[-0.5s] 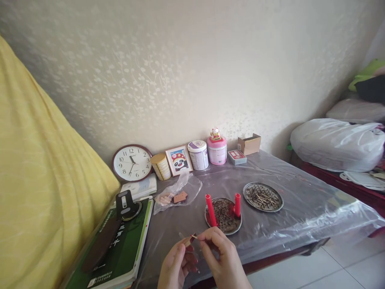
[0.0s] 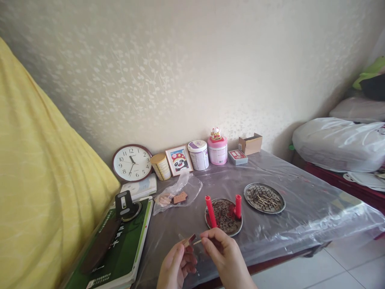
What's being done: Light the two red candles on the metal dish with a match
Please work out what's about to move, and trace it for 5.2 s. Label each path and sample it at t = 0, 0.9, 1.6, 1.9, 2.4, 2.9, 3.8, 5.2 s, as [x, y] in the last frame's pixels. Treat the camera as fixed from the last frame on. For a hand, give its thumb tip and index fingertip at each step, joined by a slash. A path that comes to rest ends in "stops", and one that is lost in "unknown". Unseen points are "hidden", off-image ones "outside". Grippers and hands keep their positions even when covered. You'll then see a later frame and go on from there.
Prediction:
wooden matchstick: [199, 242] [199, 239] [202, 237] [199, 241] [200, 240] [196, 250] [205, 230] [205, 227]
brown cardboard match striker: [189, 241] [192, 243] [194, 245] [192, 245] [188, 244] [186, 245] [174, 241] [152, 237]
left hand: [183, 244]/[190, 241] [184, 246]/[191, 242] [186, 248]/[195, 244] [183, 248]/[192, 243] [183, 249]/[190, 241] [183, 253]/[190, 243] [169, 247]/[178, 240] [146, 240]/[153, 232]
right hand: [201, 237]/[200, 241] [202, 235]/[199, 236] [204, 235]/[201, 234] [202, 236]/[202, 240] [206, 242]/[204, 247] [203, 253]/[198, 255] [208, 227]/[207, 231] [212, 223]/[211, 236]

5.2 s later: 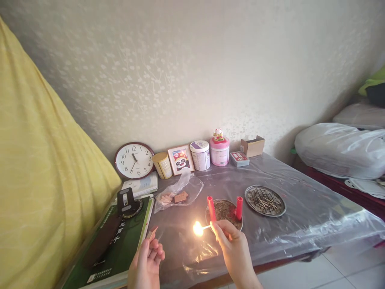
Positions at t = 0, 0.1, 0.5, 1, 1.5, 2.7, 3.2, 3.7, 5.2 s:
wooden matchstick: [206, 227] [206, 227] [207, 227] [204, 231] [203, 232] [217, 199] [214, 197] [216, 197] [246, 199]
left hand: [147, 237]/[154, 230] [147, 237]/[154, 230] [148, 237]/[155, 230] [148, 236]/[154, 232] [148, 237]/[155, 232] [149, 236]/[155, 236] stops
right hand: [213, 224]/[211, 236] [213, 223]/[211, 237] [213, 222]/[210, 233] [209, 226]/[206, 233] [209, 230]/[204, 233] [225, 201]/[223, 202] [220, 200]/[219, 201] [222, 199]/[220, 201] [253, 199]/[250, 201]

